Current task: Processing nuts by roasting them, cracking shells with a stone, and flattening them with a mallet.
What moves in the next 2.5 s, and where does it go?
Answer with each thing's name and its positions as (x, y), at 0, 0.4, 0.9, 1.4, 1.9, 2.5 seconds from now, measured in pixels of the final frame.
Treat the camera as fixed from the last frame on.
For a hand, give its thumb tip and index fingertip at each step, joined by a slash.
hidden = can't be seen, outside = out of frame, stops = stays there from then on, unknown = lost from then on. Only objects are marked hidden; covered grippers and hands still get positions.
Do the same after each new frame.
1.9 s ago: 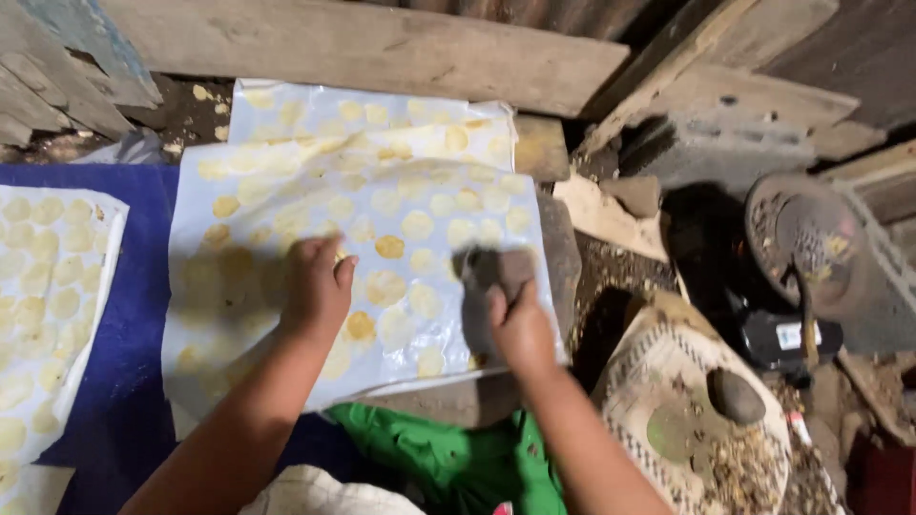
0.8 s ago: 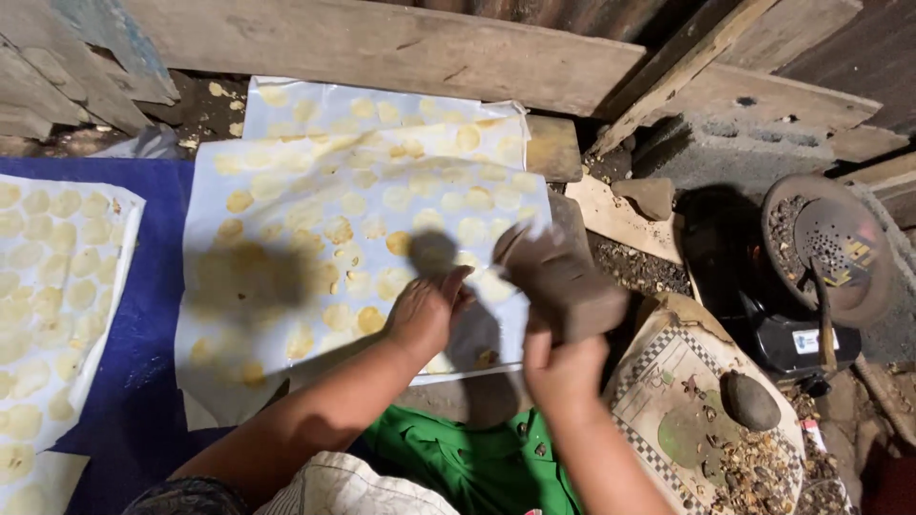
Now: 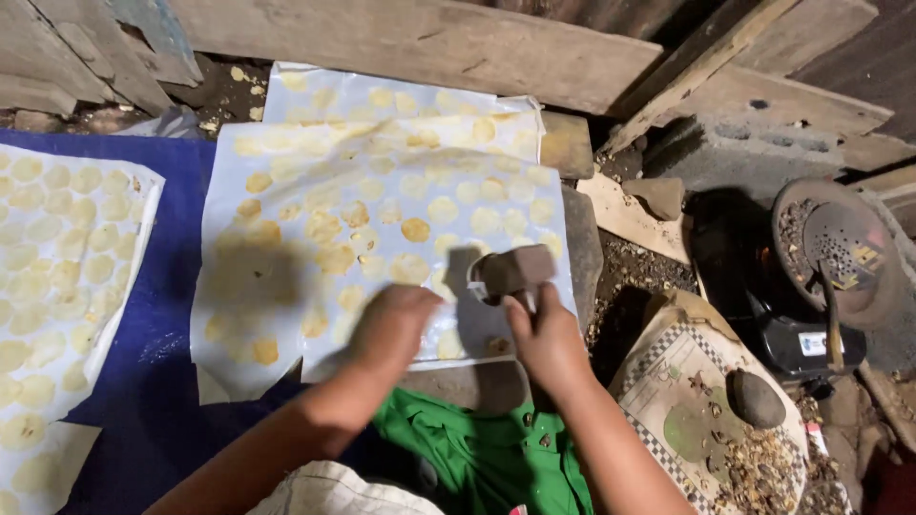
mallet with brown handle: (517, 276) (482, 315) (477, 307) (481, 320) (480, 321) (628, 287)
left hand: (423, 309)/(431, 298) (413, 280)/(417, 261) (385, 273)/(380, 270) (443, 300)/(437, 289) (363, 248)/(363, 236) (509, 272)/(520, 270)
right hand: (510, 305)/(535, 302) (479, 342)/(512, 330) (473, 331)/(500, 319) (486, 347)/(510, 343) (476, 340)/(506, 333) (610, 308)/(625, 314)

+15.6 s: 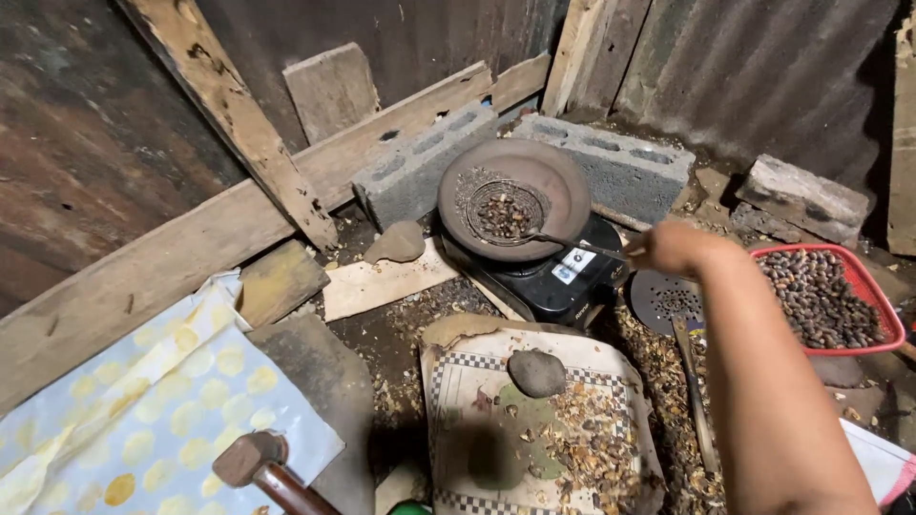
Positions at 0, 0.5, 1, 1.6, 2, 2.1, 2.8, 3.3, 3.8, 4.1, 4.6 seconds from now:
round grey cracking stone: (537, 373) (537, 373) (537, 373) (534, 372) (561, 405) (558, 411) (544, 402) (522, 406) (523, 403) (542, 390) (551, 393)
handful of roasted nuts: (504, 217) (497, 217) (514, 237) hidden hidden hidden hidden hidden hidden hidden hidden
right hand: (623, 257)/(617, 250) (491, 218)/(511, 204) (515, 225)/(509, 232) (548, 422)/(541, 383) (555, 415)/(559, 377) (555, 428)/(560, 388) (542, 418)/(550, 386) (521, 426)/(517, 389) (520, 413)/(521, 375) (538, 400)/(543, 367) (545, 408)/(552, 374)

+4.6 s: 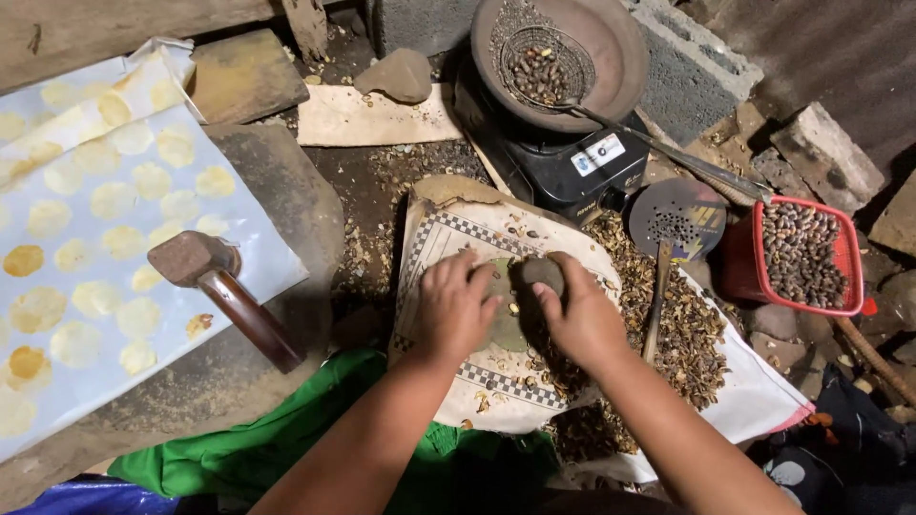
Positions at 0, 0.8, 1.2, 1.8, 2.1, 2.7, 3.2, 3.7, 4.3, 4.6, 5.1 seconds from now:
round grey cracking stone: (541, 278) (519, 284) (512, 269) (498, 271) (499, 271) (478, 281) (487, 261) (483, 276) (481, 283) (452, 277) (471, 263)
left hand: (496, 297)/(491, 273) (490, 293)/(488, 277) (464, 293)/(471, 273) (476, 296)/(473, 276) (454, 293)/(461, 272) (459, 295)/(459, 270) (453, 290)/(455, 273) (461, 294)/(459, 274) (456, 289)/(451, 275) (446, 302)/(430, 261) (450, 300)/(438, 259)
right hand: (533, 290)/(549, 259) (511, 304)/(517, 268) (507, 280)/(519, 252) (494, 297)/(500, 262) (493, 281)/(503, 252) (485, 298)/(486, 260) (481, 272)/(491, 241) (486, 298)/(488, 259) (484, 301)/(480, 266) (460, 298)/(459, 261) (465, 273)/(482, 242)

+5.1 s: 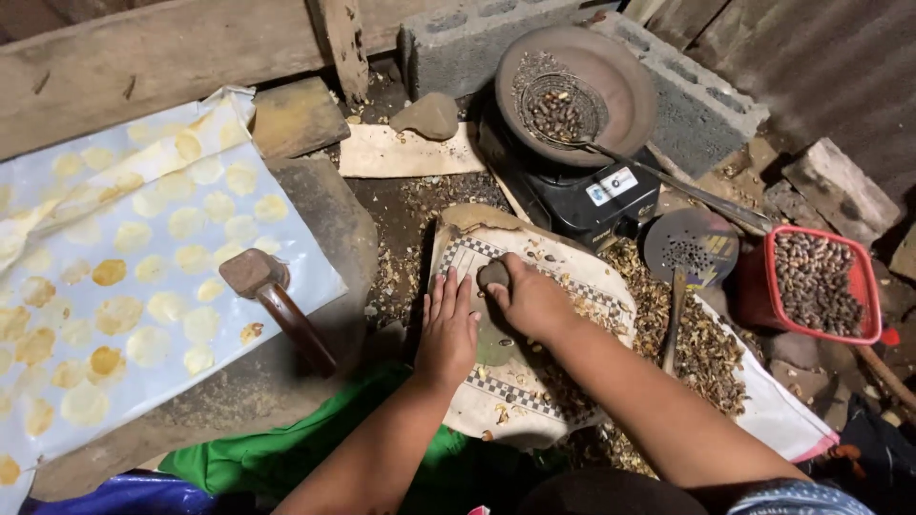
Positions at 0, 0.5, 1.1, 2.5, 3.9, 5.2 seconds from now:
mallet with brown handle: (272, 296) (272, 296) (272, 296) (272, 296) (272, 296) (356, 305)
round grey cracking stone: (495, 278) (491, 288) (493, 334) (574, 299) stops
handful of roasted nuts: hidden hidden (513, 307) (513, 307) (499, 324) hidden
left hand: (475, 312)/(465, 274) (472, 314)/(464, 275) (453, 323)/(455, 288) (487, 369)/(491, 364) (509, 344)/(503, 327) (159, 288)/(171, 277)
right hand: (490, 286)/(505, 259) (487, 293)/(498, 268) (492, 351)/(498, 322) (567, 342)/(565, 329) (520, 330)/(508, 313) (344, 321)/(374, 309)

